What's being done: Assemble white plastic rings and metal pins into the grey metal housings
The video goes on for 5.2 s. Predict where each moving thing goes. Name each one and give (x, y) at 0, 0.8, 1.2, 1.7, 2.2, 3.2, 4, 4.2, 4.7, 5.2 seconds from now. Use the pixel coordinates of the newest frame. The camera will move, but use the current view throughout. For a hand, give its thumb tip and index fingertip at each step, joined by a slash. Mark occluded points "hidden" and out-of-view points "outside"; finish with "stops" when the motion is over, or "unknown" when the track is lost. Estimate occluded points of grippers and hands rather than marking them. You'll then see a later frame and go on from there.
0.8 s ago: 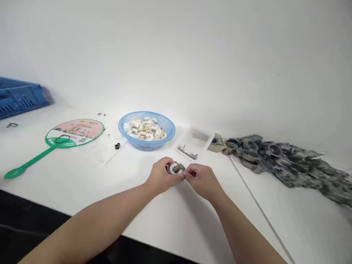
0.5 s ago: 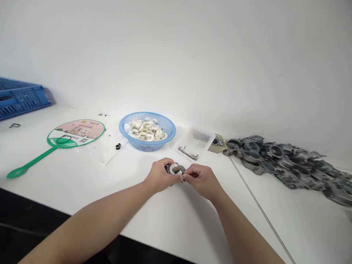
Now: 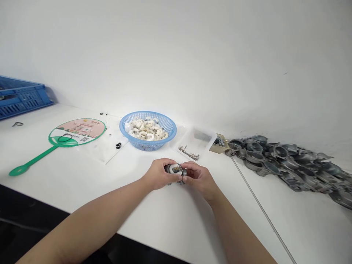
right hand: (183, 176)/(179, 167) (183, 176)/(182, 169) (183, 178)/(184, 172) (183, 179)/(180, 168) (181, 174)/(180, 170) (182, 174)/(180, 170) (183, 174)/(180, 169) (182, 173)/(180, 168) (178, 188)/(178, 163) (177, 183)/(177, 163)

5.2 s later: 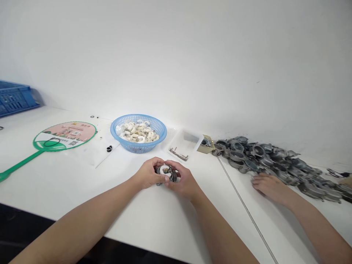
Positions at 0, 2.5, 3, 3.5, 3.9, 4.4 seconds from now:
grey metal housing with white ring: (167, 172) (288, 222) (294, 228) hidden hidden hidden
left hand: (170, 180)/(165, 165) (158, 165)/(159, 167) (158, 164)/(159, 167) (155, 152)/(159, 162) (160, 158)/(162, 161) (161, 162)/(163, 160)
right hand: (166, 182)/(166, 163) (281, 219)/(306, 217) (194, 207)/(206, 188) (153, 166)/(155, 156) (155, 163)/(156, 156) (156, 166)/(156, 156)

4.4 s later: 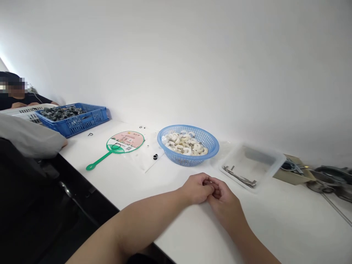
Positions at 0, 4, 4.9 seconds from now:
left hand: (214, 188)/(216, 186) (219, 195)/(218, 178) (220, 196)/(217, 179)
right hand: (207, 191)/(206, 179) (208, 189)/(206, 191) (209, 190)/(207, 192)

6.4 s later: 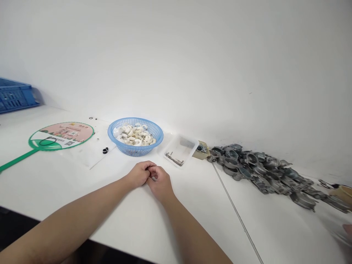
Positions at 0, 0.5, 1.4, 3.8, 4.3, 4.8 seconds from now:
left hand: (149, 176)/(158, 171) (154, 178)/(157, 170) (155, 177)/(157, 169) (157, 167)/(157, 166) (156, 169)/(157, 167) (156, 174)/(157, 172)
right hand: (151, 178)/(147, 172) (148, 173)/(147, 169) (152, 169)/(153, 166) unknown

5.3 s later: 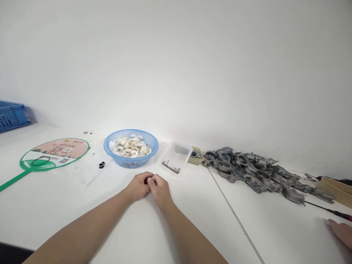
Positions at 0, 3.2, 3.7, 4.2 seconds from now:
left hand: (152, 186)/(157, 180) (155, 176)/(154, 169) stops

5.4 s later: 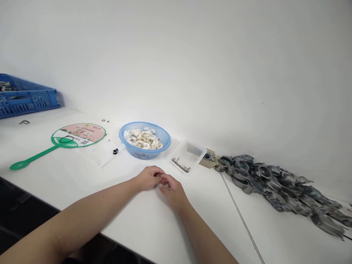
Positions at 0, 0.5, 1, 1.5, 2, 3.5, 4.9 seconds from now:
left hand: (159, 180)/(165, 177) (159, 177)/(162, 177) (161, 183)/(164, 181) (162, 187)/(163, 183) (162, 183)/(163, 181) stops
right hand: (161, 185)/(158, 177) (161, 185)/(157, 174) (160, 190)/(156, 179) (160, 190)/(159, 187) (159, 191)/(158, 178) (160, 190)/(158, 178) (166, 194)/(162, 191)

